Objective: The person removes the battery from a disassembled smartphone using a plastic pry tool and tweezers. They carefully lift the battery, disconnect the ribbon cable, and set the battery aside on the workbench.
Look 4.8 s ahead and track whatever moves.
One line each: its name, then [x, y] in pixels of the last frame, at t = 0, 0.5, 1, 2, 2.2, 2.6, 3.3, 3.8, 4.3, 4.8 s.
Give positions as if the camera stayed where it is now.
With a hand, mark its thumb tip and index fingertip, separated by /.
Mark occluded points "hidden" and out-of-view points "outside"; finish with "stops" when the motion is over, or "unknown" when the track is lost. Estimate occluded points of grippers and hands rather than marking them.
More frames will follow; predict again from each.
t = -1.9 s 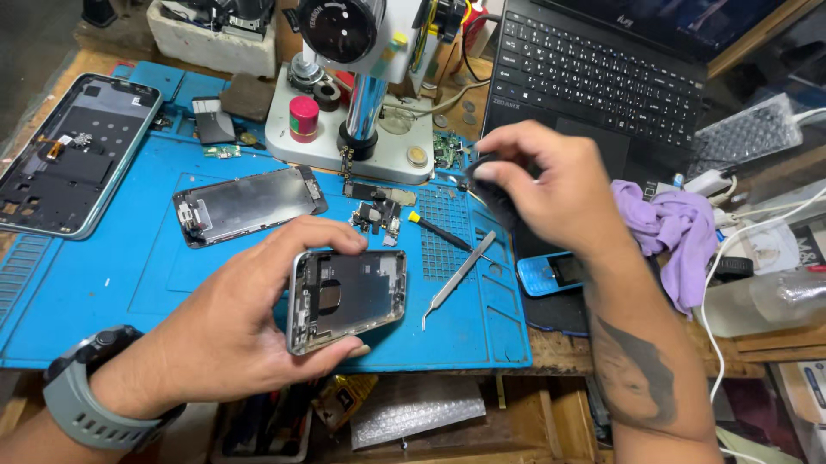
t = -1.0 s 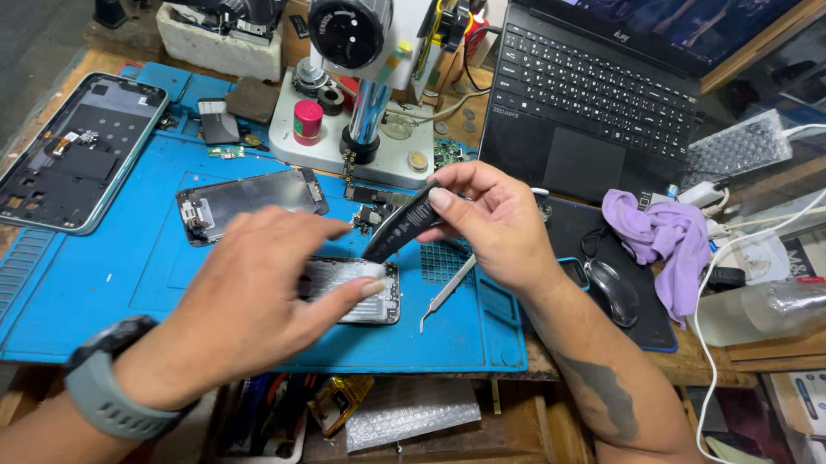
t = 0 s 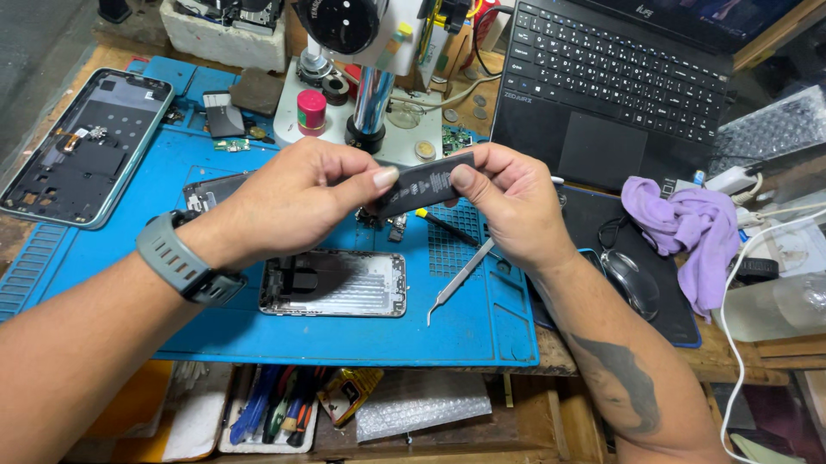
silver phone rear housing: [333, 284] [333, 284] [333, 284] [332, 288] [335, 291] [369, 305] [368, 305] [366, 307] [360, 312] [397, 239]
black phone battery: [421, 184] [444, 189] [479, 180] [473, 201] stops
curved metal tweezers: [462, 276] [462, 276] [462, 276] [462, 276] [453, 298] [460, 240] [453, 295] stops
black screwdriver with yellow cap: [448, 228] [448, 228] [448, 228] [448, 228] [448, 228] [448, 228] [448, 228] [447, 227] [419, 208] [438, 209]
left hand: [396, 177]/[390, 207] [398, 227]/[382, 176] [373, 231]/[352, 108] [312, 328]/[315, 223] [314, 329]/[304, 240] [347, 343]/[339, 263] [299, 354]/[304, 235] [314, 347]/[308, 261] [314, 357]/[313, 268] [337, 291]/[305, 228]
right hand: [459, 172]/[448, 166] [480, 171]/[477, 148] [499, 161]/[487, 146] [485, 293]/[463, 260] [469, 304]/[464, 285] [487, 255]/[482, 234] [476, 269]/[478, 243] [447, 248]/[453, 225] [429, 224]/[428, 208] [414, 234]/[399, 228]

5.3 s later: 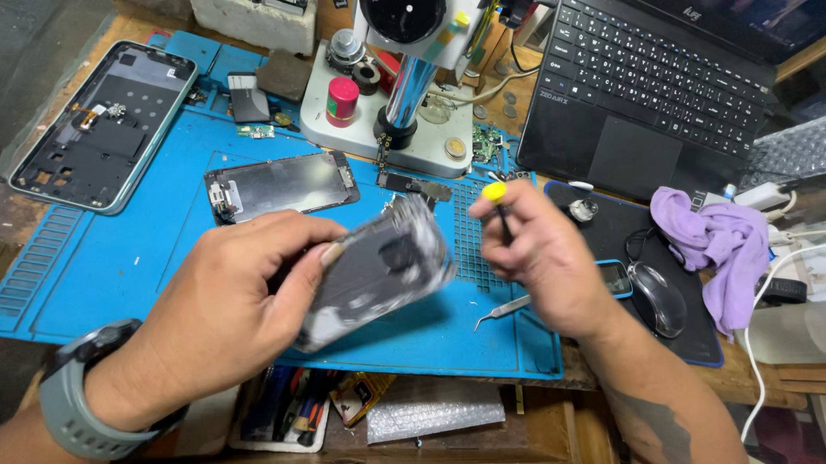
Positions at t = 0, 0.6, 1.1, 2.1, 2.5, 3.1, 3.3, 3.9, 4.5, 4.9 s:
silver phone rear housing: [372, 273] [374, 311] [370, 327] [394, 321] [389, 319] [380, 322] [381, 321] [378, 320] [380, 314] [375, 313]
black screwdriver with yellow cap: [503, 222] [506, 206] [506, 220] [448, 296] [439, 315] [428, 325] [424, 328] [413, 337] [402, 346] [404, 352]
left hand: [329, 261]/[345, 246] [372, 364]/[368, 264] [350, 384]/[361, 288] [384, 378]/[370, 306] [388, 375]/[358, 316] [390, 380]/[338, 330] [388, 379]/[335, 332] [385, 381]/[328, 339] [374, 361]/[330, 344] [372, 363]/[332, 343]
right hand: [503, 244]/[476, 212] [504, 219]/[506, 198] [502, 231]/[526, 203] [447, 310]/[478, 297] [433, 335]/[452, 326] [425, 333]/[442, 331] [424, 336]/[441, 335] [412, 343]/[428, 347] [410, 353]/[411, 382] [425, 375]/[415, 383]

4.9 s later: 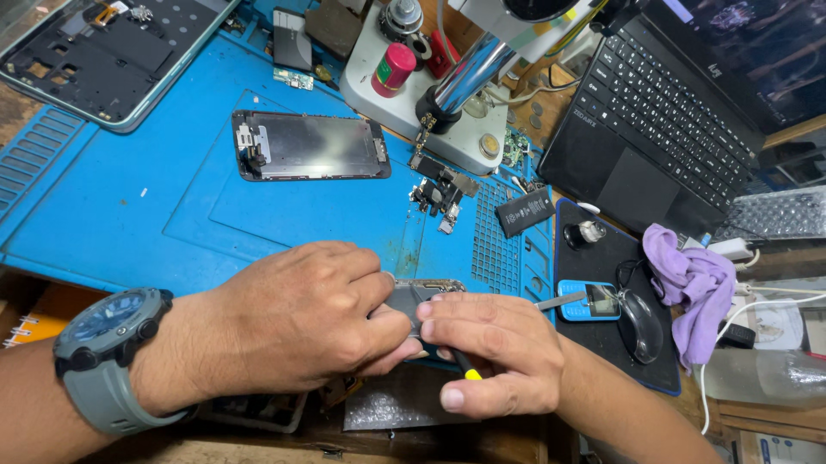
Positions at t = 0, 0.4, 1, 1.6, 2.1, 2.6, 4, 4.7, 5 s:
black screwdriver with yellow cap: [461, 358] [461, 341] [450, 352] [451, 351] [460, 356] [455, 352] [466, 360] [465, 339] [472, 334]
right hand: [449, 378]/[450, 389] [444, 356]/[458, 383] [439, 354]/[442, 397] [432, 366]/[443, 397] [444, 355]/[448, 393] [436, 370]/[447, 405] [442, 363]/[450, 383] [444, 349]/[465, 369] [449, 349]/[471, 359]

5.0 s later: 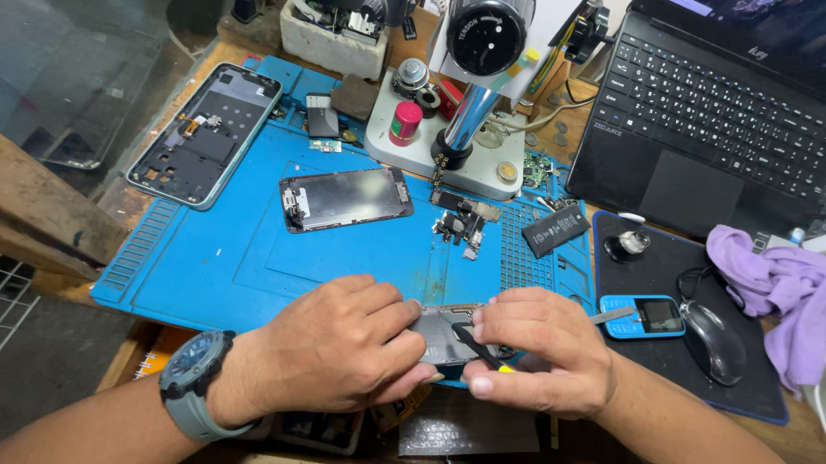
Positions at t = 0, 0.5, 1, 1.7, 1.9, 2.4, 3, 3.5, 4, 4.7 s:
black screwdriver with yellow cap: [480, 349] [508, 311] [535, 273] [553, 243] [558, 240] [557, 254] [536, 307] [529, 325] [513, 341] hidden
left hand: [426, 377]/[391, 354] [425, 374]/[402, 339] [433, 383]/[430, 327] [495, 265]/[472, 249] [478, 259]/[468, 249] [471, 327]/[469, 257] [452, 389]/[445, 312] [457, 376]/[420, 323] [459, 376]/[403, 330] [455, 375]/[402, 332]
right hand: [465, 366]/[475, 372] [487, 318]/[503, 300] [522, 289]/[564, 252] [541, 255]/[583, 213] [543, 253]/[587, 210] [545, 266]/[591, 232] [516, 311]/[558, 298] [524, 328]/[557, 325] [523, 344]/[532, 343] [517, 361]/[524, 350]

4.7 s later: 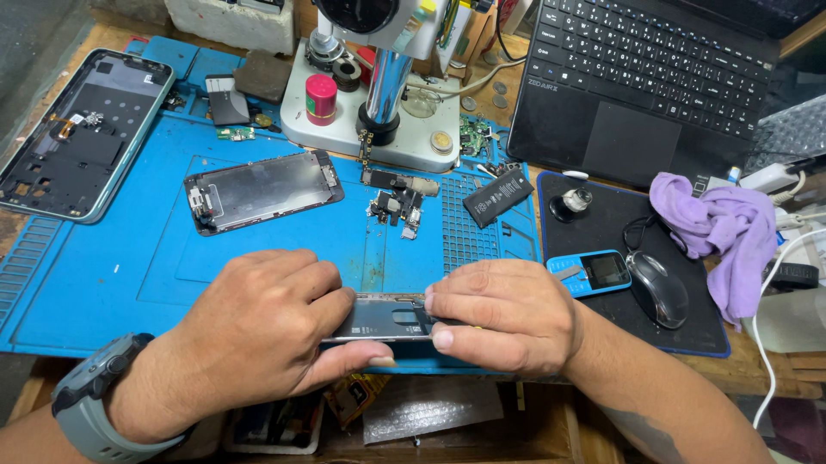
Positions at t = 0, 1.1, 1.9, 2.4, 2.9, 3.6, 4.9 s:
black screwdriver with yellow cap: hidden [436, 336] [447, 320] [442, 328] stops
left hand: [383, 360]/[325, 324] [376, 350]/[330, 332] stops
right hand: [444, 336]/[443, 325] [419, 360]/[423, 372] [448, 347]/[443, 352] [442, 358]/[431, 355] [442, 355]/[427, 354] [434, 375]/[434, 368] [435, 337]/[430, 352]

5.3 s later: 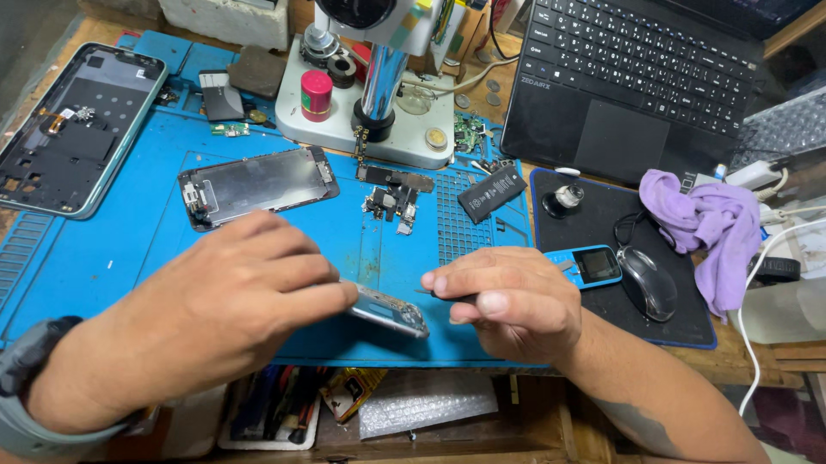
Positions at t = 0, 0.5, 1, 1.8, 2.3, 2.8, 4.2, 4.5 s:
silver phone rear housing: [368, 307] [360, 281] [364, 280] [357, 273] [353, 279] stops
black screwdriver with yellow cap: [452, 296] hidden hidden [409, 287] [397, 278] [386, 301] [367, 323] [380, 314]
left hand: [301, 320]/[348, 296] [324, 283]/[366, 245] [388, 370]/[394, 214] [375, 362]/[349, 166] [360, 382]/[350, 171] [356, 379]/[352, 175] stops
right hand: [450, 306]/[483, 289] [411, 323]/[410, 318] [407, 333]/[398, 333] [413, 297]/[402, 261] [396, 294]/[402, 239] [388, 316]/[394, 269] [368, 344]/[371, 298] [374, 335]/[364, 314]

